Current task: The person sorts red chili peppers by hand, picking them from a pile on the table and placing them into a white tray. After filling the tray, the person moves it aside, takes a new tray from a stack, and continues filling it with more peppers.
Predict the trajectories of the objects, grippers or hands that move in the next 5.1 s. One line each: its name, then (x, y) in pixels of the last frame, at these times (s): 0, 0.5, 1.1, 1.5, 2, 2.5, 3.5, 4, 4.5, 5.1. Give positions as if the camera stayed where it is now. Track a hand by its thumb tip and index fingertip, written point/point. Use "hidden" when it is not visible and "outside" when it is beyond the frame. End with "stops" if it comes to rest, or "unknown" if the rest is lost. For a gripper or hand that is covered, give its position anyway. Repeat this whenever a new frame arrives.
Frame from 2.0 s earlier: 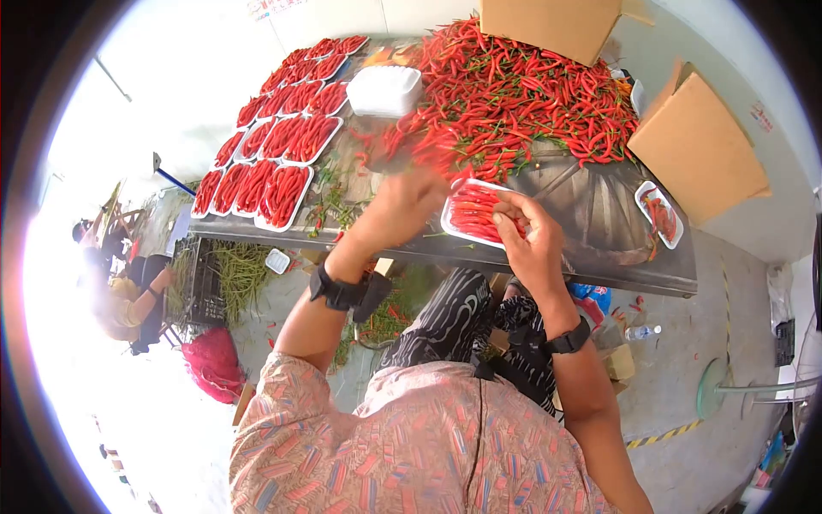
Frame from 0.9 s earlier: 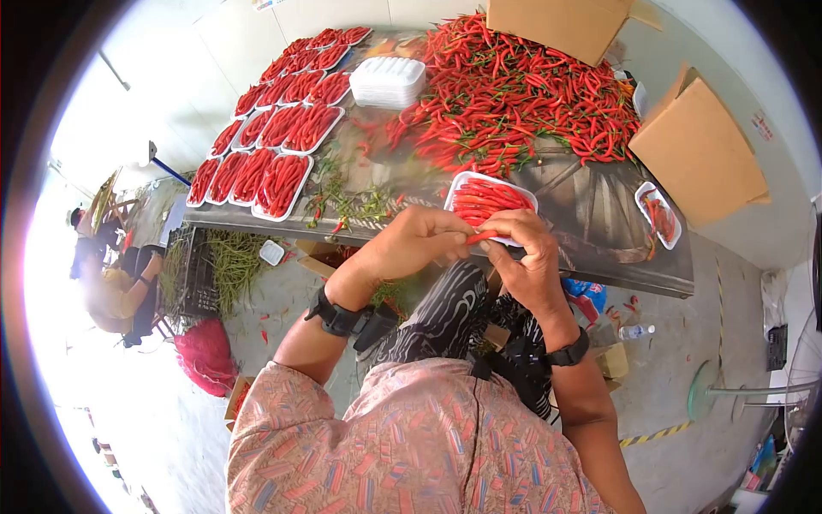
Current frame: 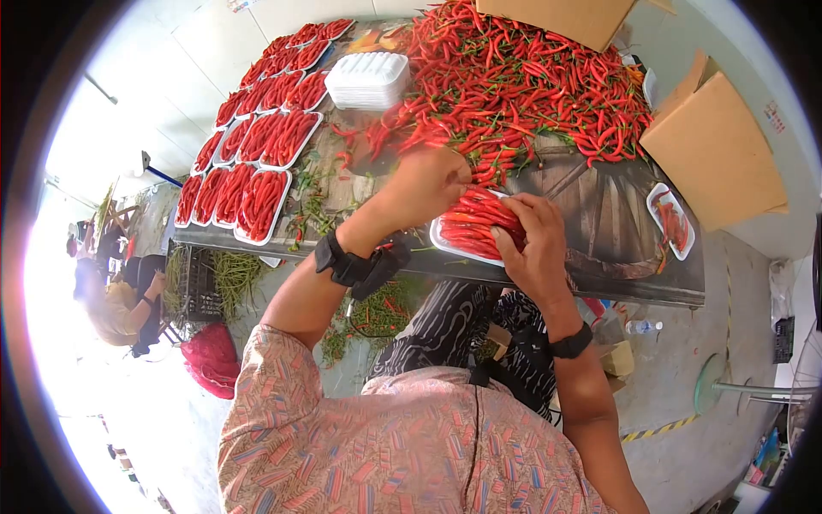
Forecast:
red chili pepper: hidden hidden hidden hidden hidden hidden (508, 274) (552, 225) (516, 197) (509, 202)
left hand: (460, 189)/(461, 183) (462, 191)/(469, 186) (467, 194)/(479, 193) (464, 182)/(471, 181) (476, 165)/(477, 160) (418, 170)/(425, 160) (490, 305)/(490, 303) (484, 261)/(487, 249) (484, 219)/(492, 199) (479, 219)/(493, 202)
right hand: (499, 232)/(509, 200) (498, 231)/(509, 202) (495, 233)/(503, 200) (500, 232)/(508, 201) (519, 245)/(529, 220) (490, 243)/(487, 221) (514, 272)/(504, 261) (559, 241)/(554, 227) (537, 208)/(537, 196) (524, 209)/(522, 197)

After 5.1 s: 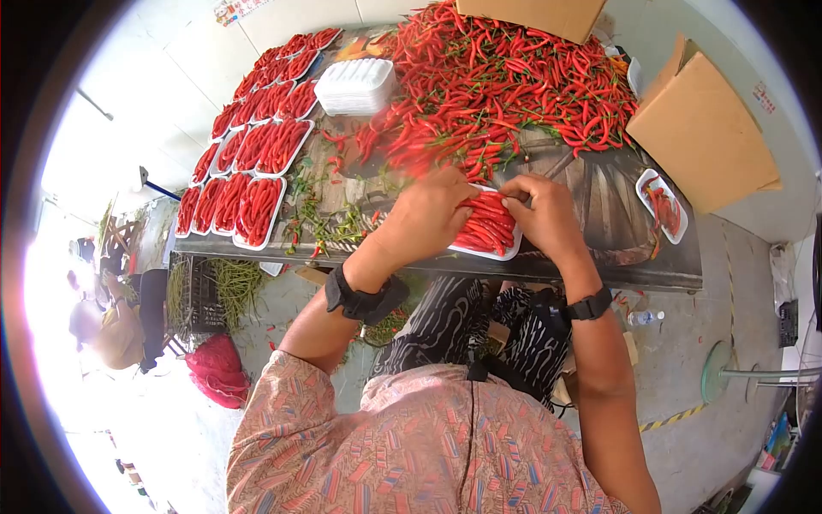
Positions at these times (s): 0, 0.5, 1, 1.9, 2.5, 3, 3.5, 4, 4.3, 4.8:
red chili pepper: hidden hidden hidden hidden (403, 159) (453, 224) (465, 174) (475, 189) hidden hidden
left hand: (466, 212)/(478, 195) (466, 214)/(479, 195) (439, 194)/(449, 175) (443, 170)/(445, 155) (400, 167)/(395, 170) (450, 228)/(458, 222) (451, 176)/(459, 162) (458, 188)/(461, 183) (460, 189)/(463, 183) (460, 182)/(465, 179)
right hand: (510, 200)/(508, 189) (512, 199)/(504, 192) (524, 203)/(518, 194) (529, 242)/(525, 234) (499, 246)/(495, 235) (460, 253)/(460, 247) (514, 217)/(519, 205) (496, 211)/(501, 196) stops

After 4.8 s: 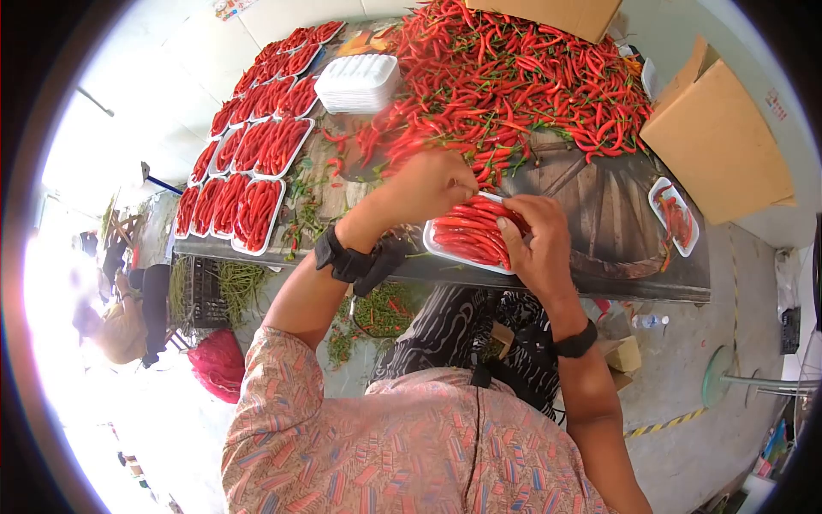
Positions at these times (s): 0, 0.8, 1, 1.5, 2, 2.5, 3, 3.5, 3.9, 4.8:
red chili pepper: hidden hidden (432, 219) (485, 289) (530, 246) (500, 197) (492, 199) hidden hidden hidden
left hand: (466, 190)/(472, 187) (397, 183)/(396, 176) (429, 232)/(433, 222) (464, 310)/(471, 277) (479, 329)/(484, 316) (456, 237)/(457, 215) (464, 224)/(467, 199) (464, 226)/(465, 201) (395, 196)/(397, 174) (355, 183)/(356, 176)
right hand: (505, 222)/(510, 205) (529, 258)/(534, 243) (498, 264)/(500, 246) (485, 297)/(476, 286) (532, 251)/(522, 249) (521, 202)/(522, 194) (514, 205)/(514, 198) (522, 202)/(512, 196) (543, 210)/(533, 203) (523, 281)/(521, 271)

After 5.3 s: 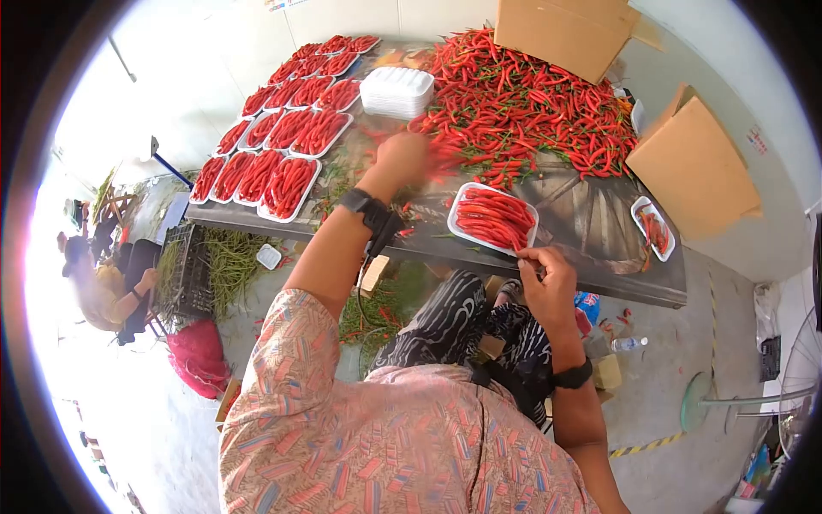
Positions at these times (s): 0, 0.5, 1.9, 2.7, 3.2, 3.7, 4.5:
red chili pepper with an orange end: hidden hidden (535, 251) (541, 248) (484, 265) (640, 146) hidden
left hand: (427, 164)/(420, 158) (422, 166)/(416, 163) (500, 282)/(498, 273) (510, 306)/(508, 301) (470, 292)/(467, 281) (443, 220)/(441, 213) (440, 209)/(439, 201)
right hand: (525, 263)/(524, 254) (521, 269)/(520, 261) (524, 263)/(522, 259) (541, 257)/(532, 258) (477, 283)/(476, 279) (637, 156)/(641, 150) (568, 222)/(566, 218)

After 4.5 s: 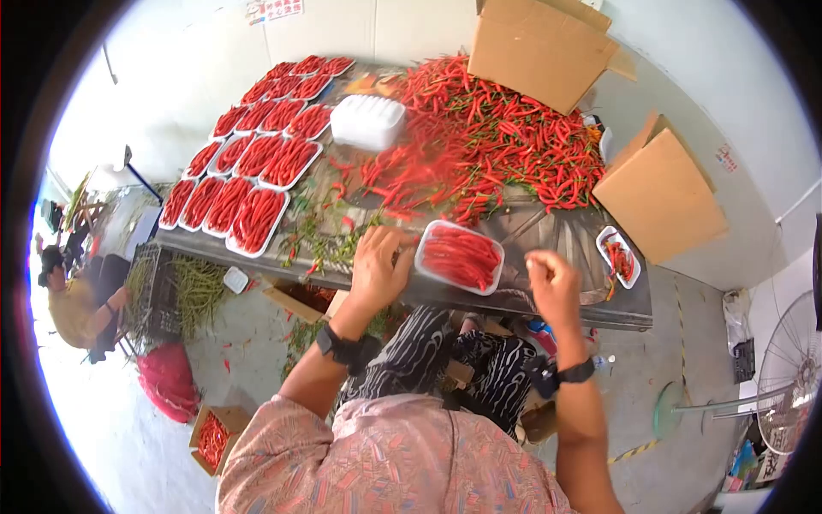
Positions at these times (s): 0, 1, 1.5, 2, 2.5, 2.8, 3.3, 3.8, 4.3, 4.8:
white foam tray of red chilies: (460, 257) (460, 257) (460, 257) (460, 257) (460, 257) (460, 257) (460, 257) (459, 261) (461, 262) (528, 230)
left hand: (407, 249)/(406, 241) (399, 211)/(398, 204) (397, 257)/(395, 253) (397, 258)/(394, 253) (393, 258)/(391, 255) (394, 258)/(393, 254) (387, 261)/(387, 254) (427, 237)/(422, 237) (425, 242)/(421, 238) (504, 204)/(499, 206)
right hand: (533, 261)/(532, 256) (531, 284)/(531, 279) (529, 282)/(530, 281) (530, 283)/(531, 283) (531, 283)/(534, 282) (533, 288)/(532, 286) (532, 287)/(527, 290) (504, 282)/(499, 285) (501, 279)/(496, 281) (557, 248)/(553, 251)

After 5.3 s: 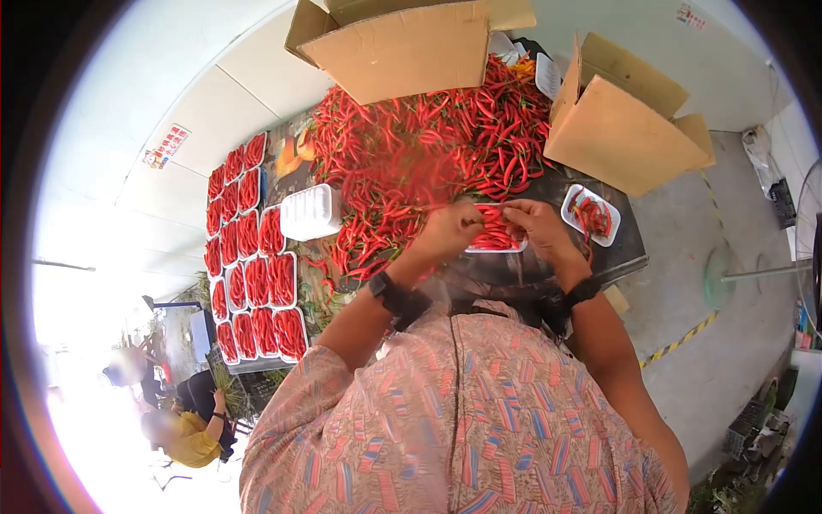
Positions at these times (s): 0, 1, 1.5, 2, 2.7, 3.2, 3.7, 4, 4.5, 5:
red chili pepper: hidden (528, 186) (511, 199) (512, 201) (474, 226) (479, 225) (484, 224) (485, 232) hidden hidden
red chili pepper: hidden hidden hidden hidden (442, 210) (445, 211) (476, 202) (477, 205) (466, 204) (513, 200)
left hand: (479, 225)/(477, 222) (453, 254)/(447, 251) (429, 228)/(432, 218) (409, 236)/(403, 231) (421, 229)/(426, 223) (440, 223)/(439, 218) (443, 224)/(448, 214) (454, 232)/(457, 229) (452, 223)/(450, 228) (423, 249)/(416, 255)
right hand: (506, 209)/(502, 209) (535, 185)/(534, 186) (522, 188)/(514, 192) (521, 188)/(513, 198) (460, 203)/(455, 208) (447, 212)/(446, 212) (474, 199)/(468, 206) (468, 208)/(465, 212) (455, 218)/(462, 214) (509, 179)/(510, 194)

